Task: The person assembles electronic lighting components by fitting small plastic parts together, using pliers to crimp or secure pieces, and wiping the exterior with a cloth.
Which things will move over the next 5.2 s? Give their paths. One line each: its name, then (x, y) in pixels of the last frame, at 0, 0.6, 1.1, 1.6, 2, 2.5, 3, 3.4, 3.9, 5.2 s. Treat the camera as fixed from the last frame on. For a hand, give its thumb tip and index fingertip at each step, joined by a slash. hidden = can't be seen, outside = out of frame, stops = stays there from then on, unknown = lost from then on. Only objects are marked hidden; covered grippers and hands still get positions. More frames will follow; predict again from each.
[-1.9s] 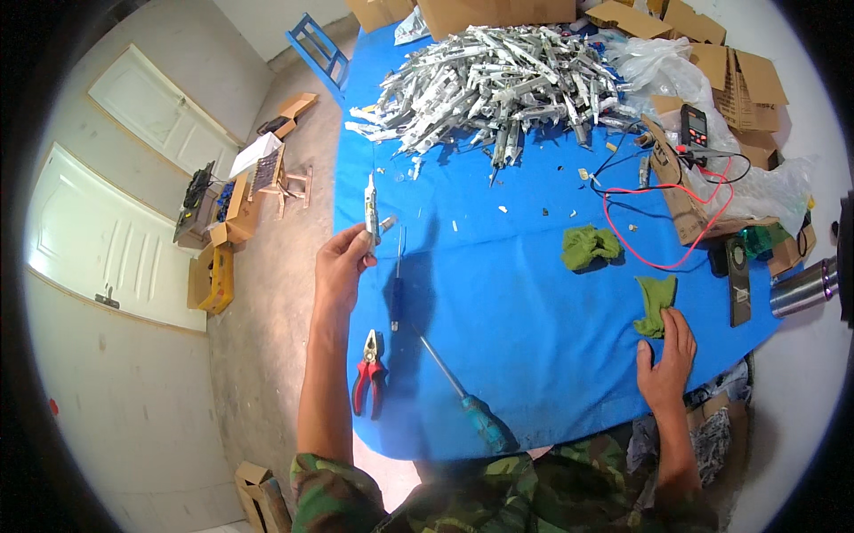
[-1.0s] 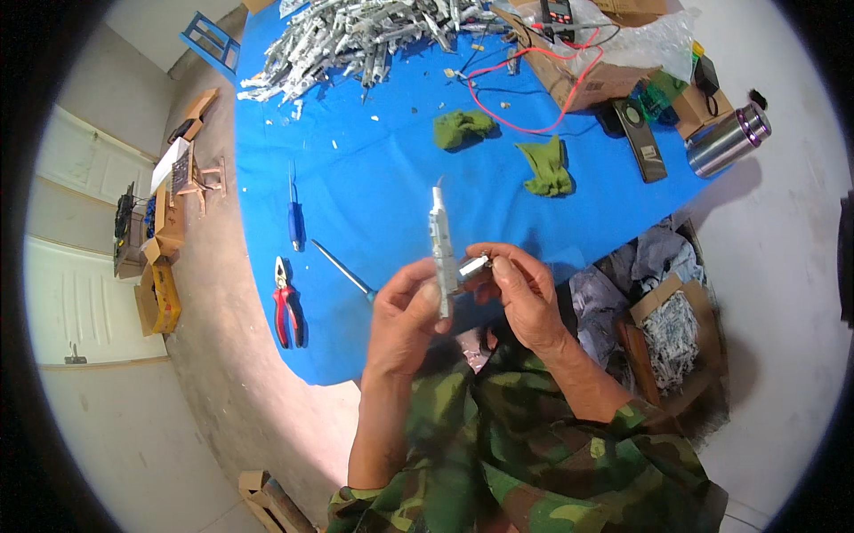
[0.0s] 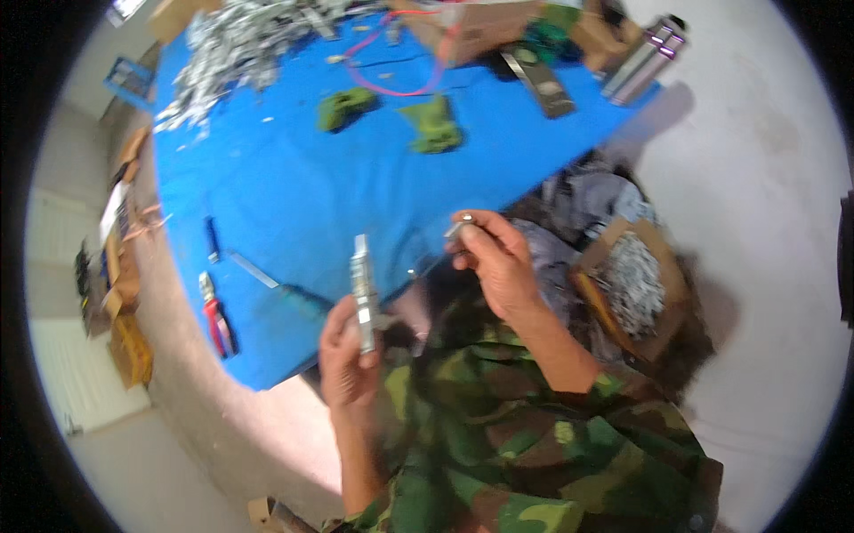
long white plastic component: (363, 293) (394, 287) (449, 280) (475, 257) (469, 252) (401, 256) (410, 271) (395, 254) (399, 268) (391, 269)
green cloth: (432, 124) (432, 124) (432, 124) (432, 124) (427, 127) (416, 272) (388, 245) (412, 260) (369, 234) (412, 281)
left hand: (353, 326)/(355, 293) (388, 317)/(380, 281) (442, 315)/(433, 289) (409, 195)/(396, 170) (429, 146)/(422, 125) (423, 298)/(414, 284) (395, 252)/(387, 246) (409, 273)/(404, 258) (374, 238)/(364, 235) (410, 290)/(406, 280)
right hand: (470, 229)/(457, 218) (575, 295)/(569, 291) (446, 306)/(428, 306) (475, 278)/(469, 282) (472, 274)/(466, 276) (437, 290)/(426, 281) (432, 292)/(427, 293) (425, 287)/(419, 281) (424, 292)/(421, 279) (422, 305)/(419, 281)

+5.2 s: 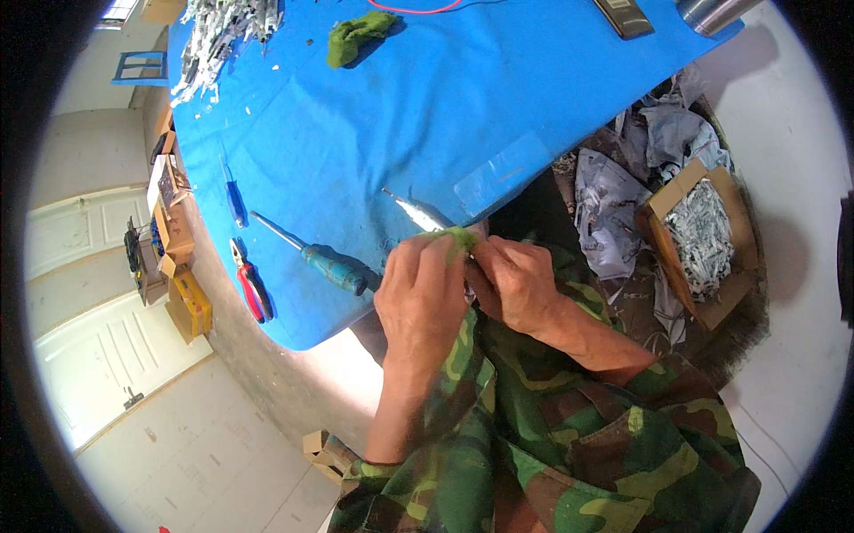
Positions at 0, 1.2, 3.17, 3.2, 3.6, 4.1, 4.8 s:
long white plastic component: (431, 221) (427, 226) (448, 221) (450, 217) (464, 238) (454, 279) (451, 355)
green cloth: (454, 240) (445, 243) (443, 237) (445, 236) (465, 288) (450, 359) (462, 442)
left hand: (452, 249)/(446, 238) (454, 262)/(450, 250) (453, 250)/(444, 249) (452, 247)/(443, 247) (470, 286)/(459, 279) (454, 342)/(440, 341) (461, 413)/(448, 421)
right hand: (468, 264)/(464, 237) (474, 265)/(470, 262) (488, 260)/(490, 257) (490, 259)/(492, 258) (498, 263)/(499, 284) (498, 309)/(484, 323) (495, 372)/(489, 386)

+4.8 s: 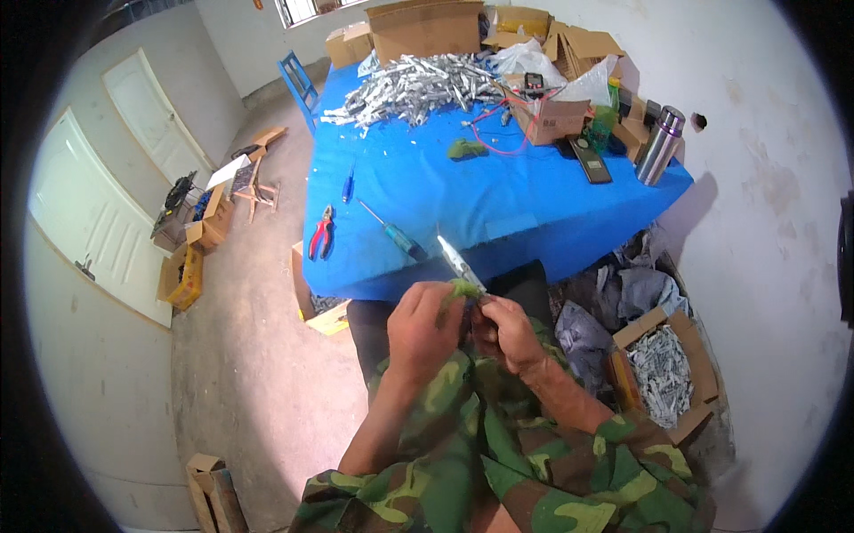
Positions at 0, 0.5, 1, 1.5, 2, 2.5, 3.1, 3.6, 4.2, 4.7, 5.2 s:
long white plastic component: (463, 269) (457, 291) (443, 289) (439, 298) (424, 306) (431, 301) (428, 305) (439, 317) (438, 324) (431, 314) (430, 317)
green cloth: (460, 289) (440, 290) (451, 306) (431, 315) (397, 282) (430, 322) (435, 327) (425, 314) (422, 316) (444, 326) (452, 332)
left hand: (458, 298)/(452, 287) (441, 293)/(435, 287) (450, 313)/(448, 307) (431, 314)/(428, 305) (404, 285)/(396, 279) (432, 323)/(429, 313) (435, 331)/(435, 322) (428, 315)/(423, 306) (425, 319)/(420, 311) (440, 334)/(437, 325) (447, 341)/(445, 332)
right hand: (482, 300)/(474, 315) (475, 321)/(478, 340) (465, 326)/(465, 342) (445, 323)/(444, 340) (426, 330)/(428, 351) (441, 331)/(441, 339) (443, 335)/(446, 339) (458, 343)/(465, 352) (458, 347)/(468, 352) (464, 346)/(472, 350) (465, 348)/(472, 350)

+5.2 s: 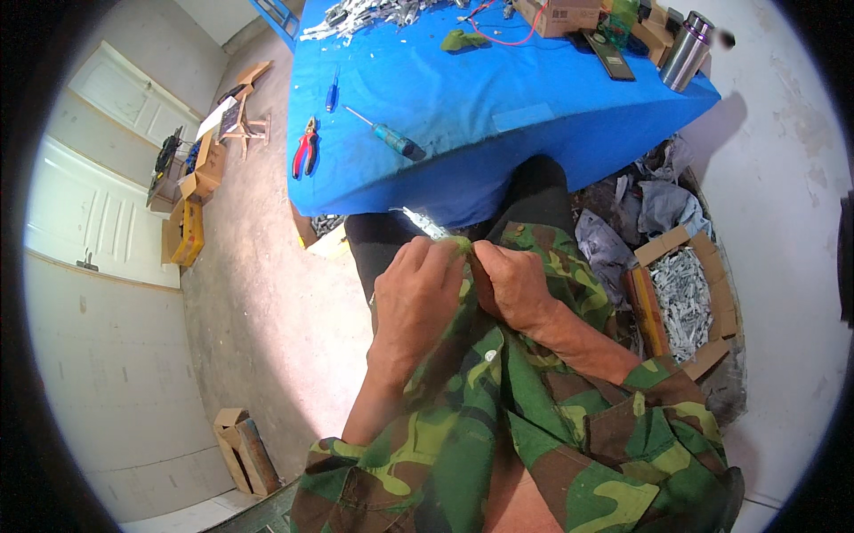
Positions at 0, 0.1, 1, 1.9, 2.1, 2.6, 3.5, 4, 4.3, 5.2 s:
long white plastic component: (431, 228) (431, 226) (445, 239) (448, 238) (435, 230) (438, 239) (438, 235) (439, 239) (433, 230) (437, 236)
green cloth: (458, 245) (457, 242) (438, 236) (432, 234) (457, 243) (410, 228) (464, 251) (411, 230) (446, 241) (404, 222)
left hand: (453, 256)/(449, 245) (452, 255)/(448, 244) (435, 244)/(429, 236) (436, 242)/(430, 231) (455, 257)/(450, 243) (415, 232)/(408, 223) (458, 262)/(454, 250) (418, 234)/(412, 224) (446, 252)/(440, 241) (407, 231)/(410, 225)
right hand: (475, 263)/(484, 265) (475, 263)/(484, 265) (471, 263)/(478, 264) (474, 262)/(480, 263) (477, 263)/(484, 264) (473, 261)/(482, 266) (477, 263)/(485, 265) (469, 263)/(472, 256) (476, 262)/(484, 265) (466, 266)/(467, 248)

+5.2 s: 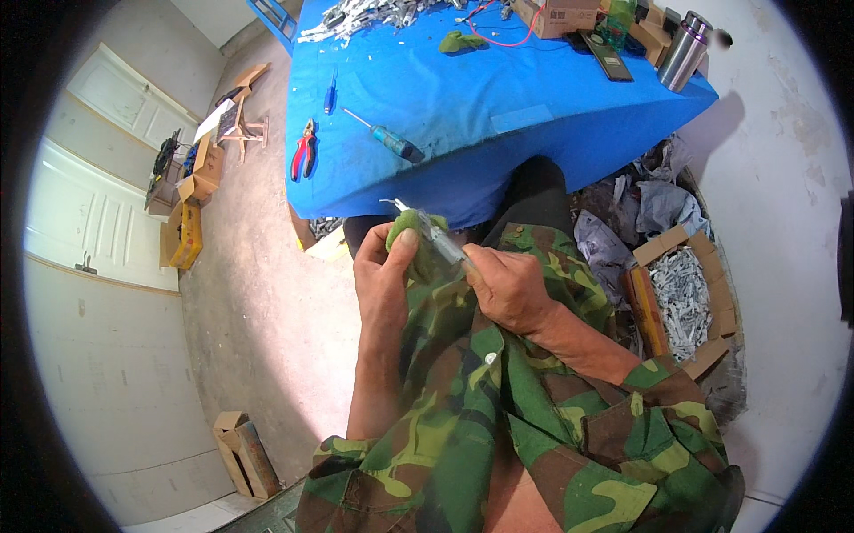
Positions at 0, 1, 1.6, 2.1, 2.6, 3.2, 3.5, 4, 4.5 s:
long white plastic component: (438, 237) (425, 238) (447, 221) (448, 226) (447, 223) (449, 225) (447, 222) (444, 223) (448, 215)
green cloth: (404, 224) (396, 229) (445, 244) (429, 222) (455, 247) (431, 230) (459, 242) (405, 212) (460, 240)
left hand: (408, 233)/(411, 227) (410, 233)/(403, 227) (449, 252)/(448, 242) (431, 232)/(428, 223) (452, 258)/(449, 246) (438, 234)/(433, 221) (459, 253)/(456, 239) (411, 217)/(406, 206) (458, 250)/(454, 236)
right hand: (467, 268)/(467, 249) (461, 258)/(455, 278) (473, 247)/(473, 259) (465, 258)/(466, 270) (472, 258)/(470, 265) (467, 264)/(470, 261) (474, 262)/(475, 255) (470, 259)/(470, 258) (477, 253)/(473, 254)

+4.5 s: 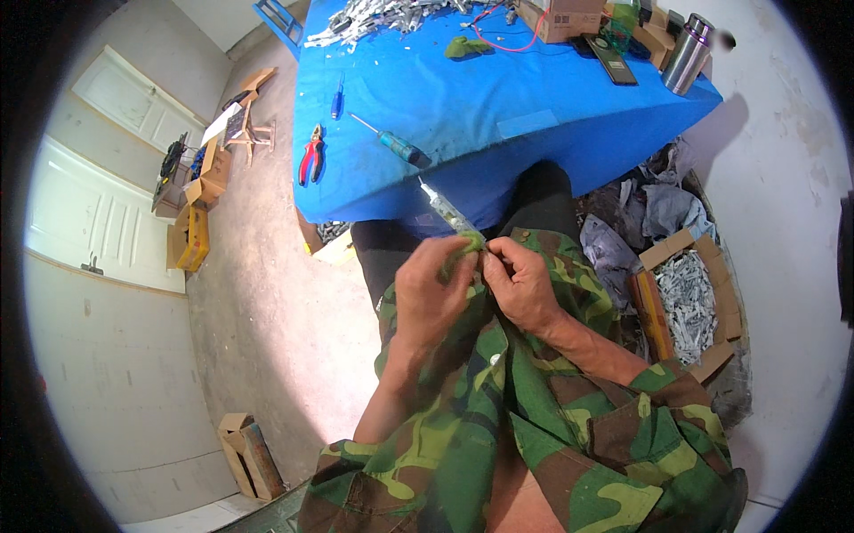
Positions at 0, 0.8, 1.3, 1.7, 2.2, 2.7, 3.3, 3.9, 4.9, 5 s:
long white plastic component: (455, 220) (458, 220) (459, 221) (460, 220) (458, 220) (462, 220) (453, 231) (447, 231) (441, 244) (441, 243)
green cloth: (467, 245) (450, 235) (427, 224) (453, 239) (421, 220) (473, 252) (437, 234) (408, 229) (409, 238) (409, 237)
left hand: (465, 255)/(461, 241) (454, 242)/(449, 228) (432, 232)/(426, 218) (457, 245)/(453, 230) (426, 225)/(418, 213) (468, 258)/(467, 245) (442, 240)/(439, 226) (408, 231)/(410, 226) (416, 232)/(428, 222) (414, 232)/(428, 223)
right hand: (483, 258)/(480, 259) (488, 249)/(481, 265) (493, 245)/(486, 261) (492, 247)/(485, 263) (492, 247)/(485, 264) (491, 245)/(488, 262) (475, 265)/(485, 268) (476, 265)/(486, 267) (472, 270)/(460, 252) (473, 269)/(461, 251)

